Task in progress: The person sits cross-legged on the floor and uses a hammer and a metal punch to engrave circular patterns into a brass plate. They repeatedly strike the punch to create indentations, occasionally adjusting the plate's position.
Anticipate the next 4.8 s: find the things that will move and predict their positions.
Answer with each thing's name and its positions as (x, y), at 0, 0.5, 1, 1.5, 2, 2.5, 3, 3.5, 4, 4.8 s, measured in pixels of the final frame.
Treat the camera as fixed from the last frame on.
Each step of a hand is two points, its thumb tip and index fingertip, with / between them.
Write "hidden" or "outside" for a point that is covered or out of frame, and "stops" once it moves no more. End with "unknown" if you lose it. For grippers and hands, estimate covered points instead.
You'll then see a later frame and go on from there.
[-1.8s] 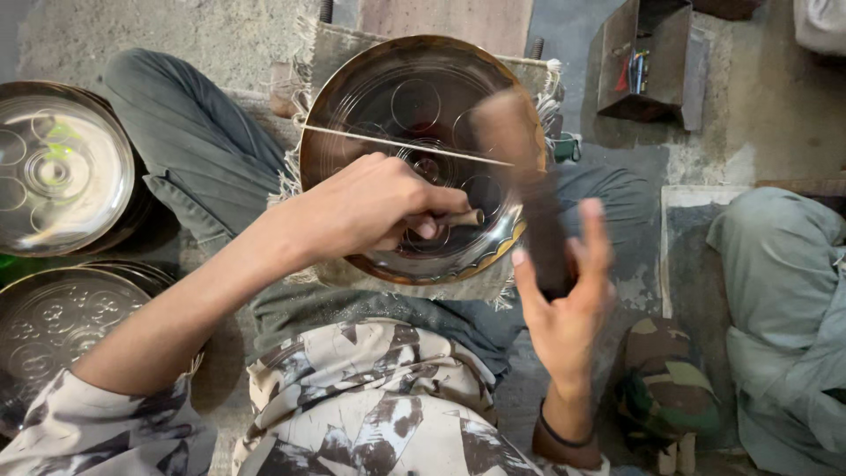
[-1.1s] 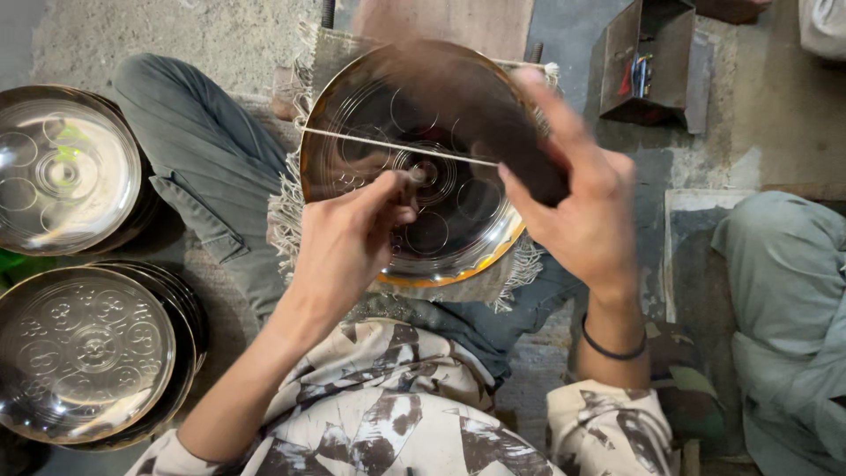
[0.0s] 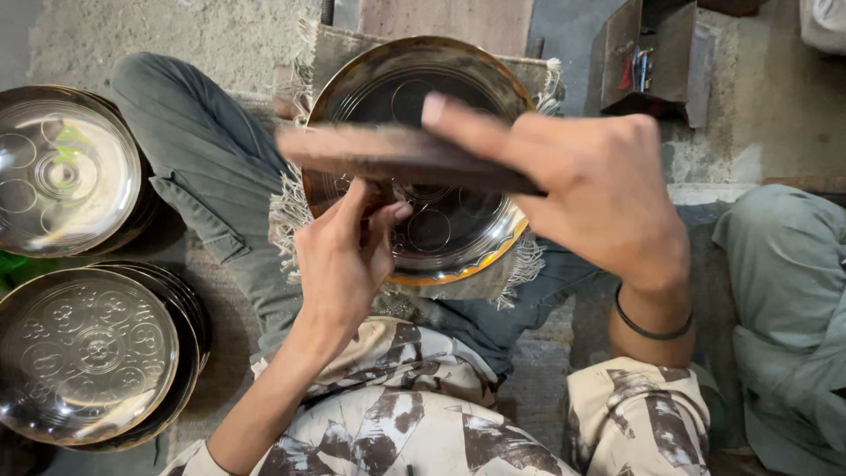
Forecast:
wooden stick mallet: (416, 156) (414, 123) (488, 194) (631, 156) (665, 148) (601, 146) (591, 171) (623, 223) (609, 184) (599, 180)
metal punch: (382, 194) (401, 180) (435, 197) (217, 51) (187, 56) (179, 73) (203, 66) (212, 54) (182, 62) (203, 94)
left hand: (389, 205)/(383, 187) (394, 211)/(404, 184) (388, 233)/(433, 194) (267, 88)/(245, 63) (201, 50)/(191, 44) (193, 84)/(183, 78) (220, 83)/(207, 73) (228, 67)/(217, 56) (198, 66)/(189, 54) (225, 90)/(206, 75)
right hand: (476, 181)/(436, 96) (493, 188)/(444, 100) (535, 239)/(536, 169) (589, 210)/(644, 173) (626, 187)/(667, 174) (605, 179)/(632, 171) (605, 197)/(630, 192) (600, 233)/(636, 245) (584, 200)/(607, 224) (579, 195)/(603, 215)

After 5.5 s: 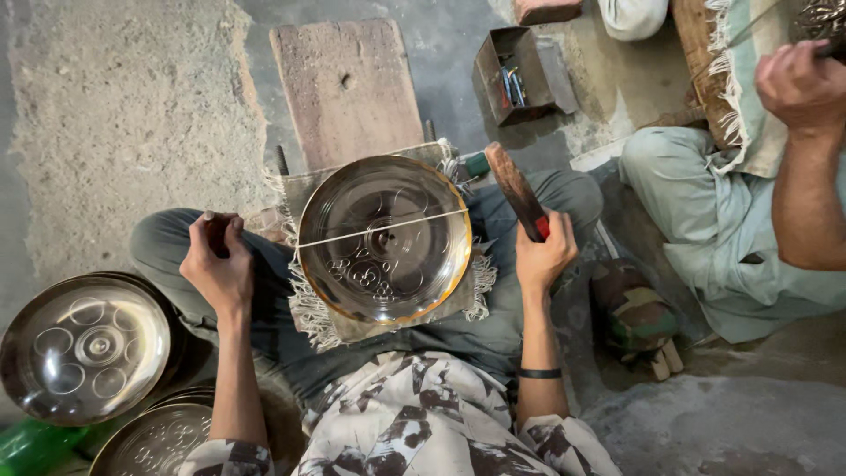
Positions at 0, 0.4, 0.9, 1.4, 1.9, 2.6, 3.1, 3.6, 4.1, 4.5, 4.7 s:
wooden stick mallet: (517, 192) (518, 203) (513, 178) (559, 168) (504, 186) (486, 183) (486, 189) (539, 185) (589, 207) (542, 214) (504, 232)
metal punch: (215, 222) (218, 221) (213, 221) (235, 250) (241, 249) (241, 247) (246, 258) (192, 259) (426, 241) (444, 255) (445, 256)
left hand: (232, 213)/(216, 207) (236, 210)/(218, 200) (230, 201)/(209, 192) (244, 215)/(229, 206) (266, 221)/(242, 222) (270, 222)/(252, 227) (268, 234)/(254, 230) (241, 257)/(205, 246) (419, 264)/(429, 238) (420, 270)/(438, 253) (413, 275)/(436, 254)
right hand: (525, 212)/(540, 209) (526, 226)/(539, 222) (516, 197)/(532, 200) (532, 181)/(553, 173) (488, 204)/(498, 206) (476, 209)/(483, 213) (477, 210)/(489, 208) (507, 212)/(521, 207) (514, 238)/(528, 224) (507, 251)/(523, 225) (512, 253)/(525, 225)

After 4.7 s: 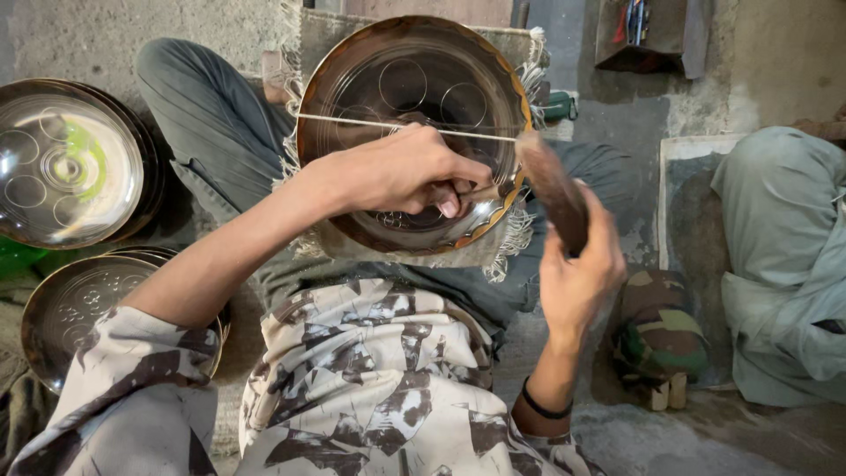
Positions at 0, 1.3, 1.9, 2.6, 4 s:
wooden stick mallet: (554, 193) (471, 135) (433, 74) (456, 153) (512, 224)
metal punch: (476, 197) (418, 170) (394, 167) (418, 182) (467, 221)
left hand: (431, 207)/(466, 191) (405, 200)/(426, 163) (407, 186)/(398, 162) (418, 193)/(440, 170) (436, 215)/(483, 213)
right hand: (554, 221)/(583, 193) (542, 140)/(513, 69) (546, 84)/(490, 26) (530, 176)/(493, 109) (521, 247)/(570, 222)

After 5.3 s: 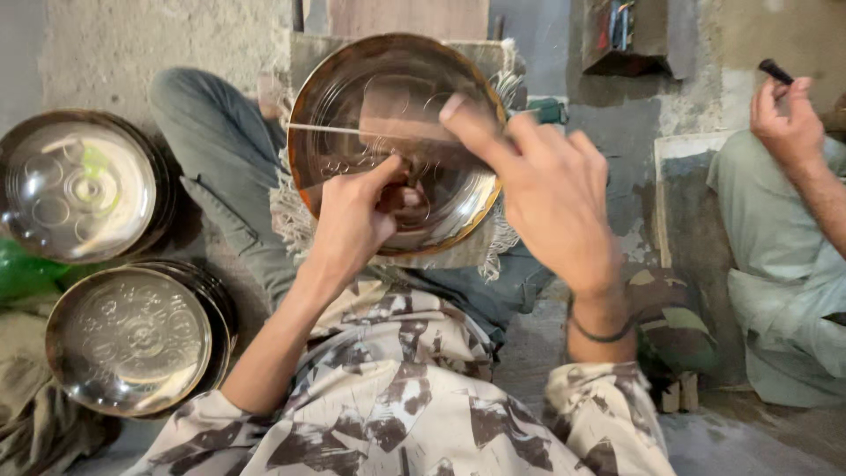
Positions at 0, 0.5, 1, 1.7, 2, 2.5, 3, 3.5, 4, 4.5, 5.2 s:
wooden stick mallet: (443, 132) (389, 145) (559, 102) (575, 118) (458, 152) (521, 156) (588, 219) (509, 242) (601, 150) (408, 151) (354, 108)
metal punch: (404, 172) (376, 189) (386, 175) (419, 167) (423, 173) (442, 182) (458, 215) (453, 224) (402, 173) (399, 188) (385, 171)
left hand: (391, 206)/(409, 173) (386, 204)/(387, 180) (405, 195)/(398, 164) (397, 201)/(419, 176) (407, 198)/(423, 173) (406, 214)/(437, 181) (422, 216)/(467, 203) (418, 223)/(461, 216) (392, 204)/(407, 165) (394, 203)/(405, 178) (398, 195)/(389, 183)
right hand: (512, 164)/(459, 98) (475, 126)/(378, 84) (535, 153)/(577, 107) (520, 155)/(589, 72) (525, 177)/(491, 109) (524, 205)/(546, 145) (514, 240)/(561, 199) (506, 249)/(531, 226) (532, 189)/(581, 165) (467, 156)/(443, 105) (463, 129)/(389, 91)

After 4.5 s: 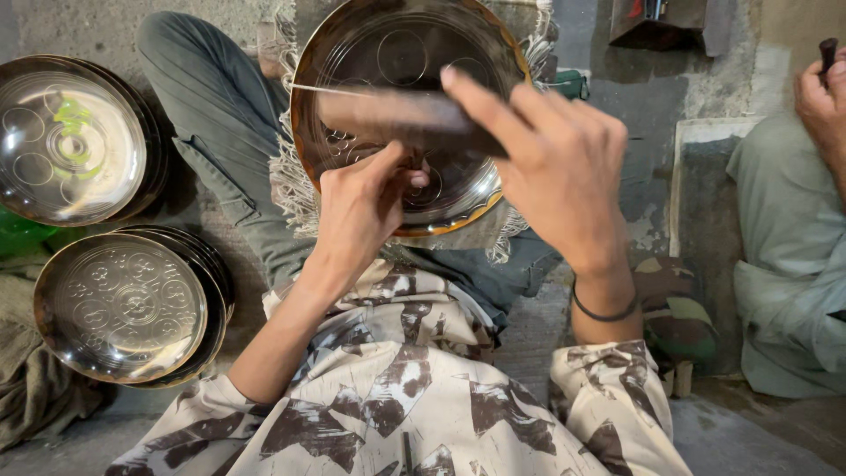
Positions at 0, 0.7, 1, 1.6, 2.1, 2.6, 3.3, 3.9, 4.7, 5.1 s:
wooden stick mallet: (420, 122) (364, 71) (410, 123) (652, 192) (638, 232) (525, 194) (508, 154) (484, 34) (420, 63) (410, 65)
metal punch: (407, 161) (393, 142) (385, 161) (491, 169) (489, 198) (480, 185) (465, 162) (421, 132) (396, 131) (393, 131)
left hand: (401, 178)/(414, 151) (406, 169)/(397, 156) (408, 171)/(396, 151) (446, 184)/(477, 170) (462, 196)/(493, 190) (457, 187)/(502, 178) (431, 176)/(474, 147) (403, 176)/(423, 128) (411, 159)/(402, 145) (411, 160)/(398, 145)
right hand: (484, 130)/(463, 71) (483, 100)/(405, 52) (495, 118)/(431, 69) (574, 197)/(606, 188) (565, 208)/(592, 202) (529, 214)/(575, 173) (529, 178)/(580, 101) (496, 109)/(467, 30) (454, 107)/(436, 17) (504, 54)/(424, 7)

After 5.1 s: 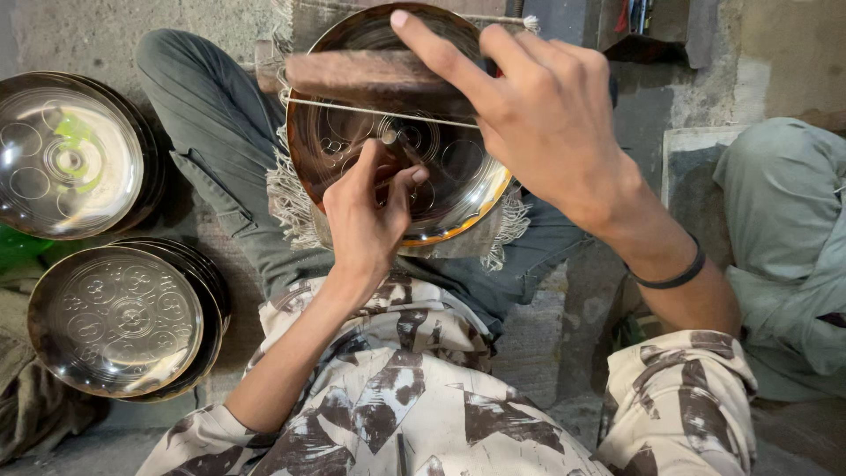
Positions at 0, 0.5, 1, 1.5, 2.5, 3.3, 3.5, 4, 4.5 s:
wooden stick mallet: (403, 82) (394, 113) (416, 123) (566, 96) (669, 241) (558, 200) (591, 210) (572, 114) (397, 81)
metal punch: (387, 144) (391, 161) (408, 160) (444, 149) (473, 196) (424, 152) (389, 159) stops
left hand: (406, 172)/(393, 157) (410, 169)/(404, 150) (411, 174)/(419, 151) (419, 180)/(435, 155) (445, 201)/(470, 186) (416, 178)/(445, 159) (405, 179)/(407, 151) (404, 179)/(391, 157) (403, 179)/(390, 166)
right hand: (494, 71)/(416, 28) (473, 117)/(394, 68) (484, 134)/(427, 61) (521, 136)/(572, 63) (582, 216)/(665, 205) (540, 218)/(559, 203) (550, 191)/(566, 191) (530, 140)/(568, 143) (510, 85)/(497, 52)

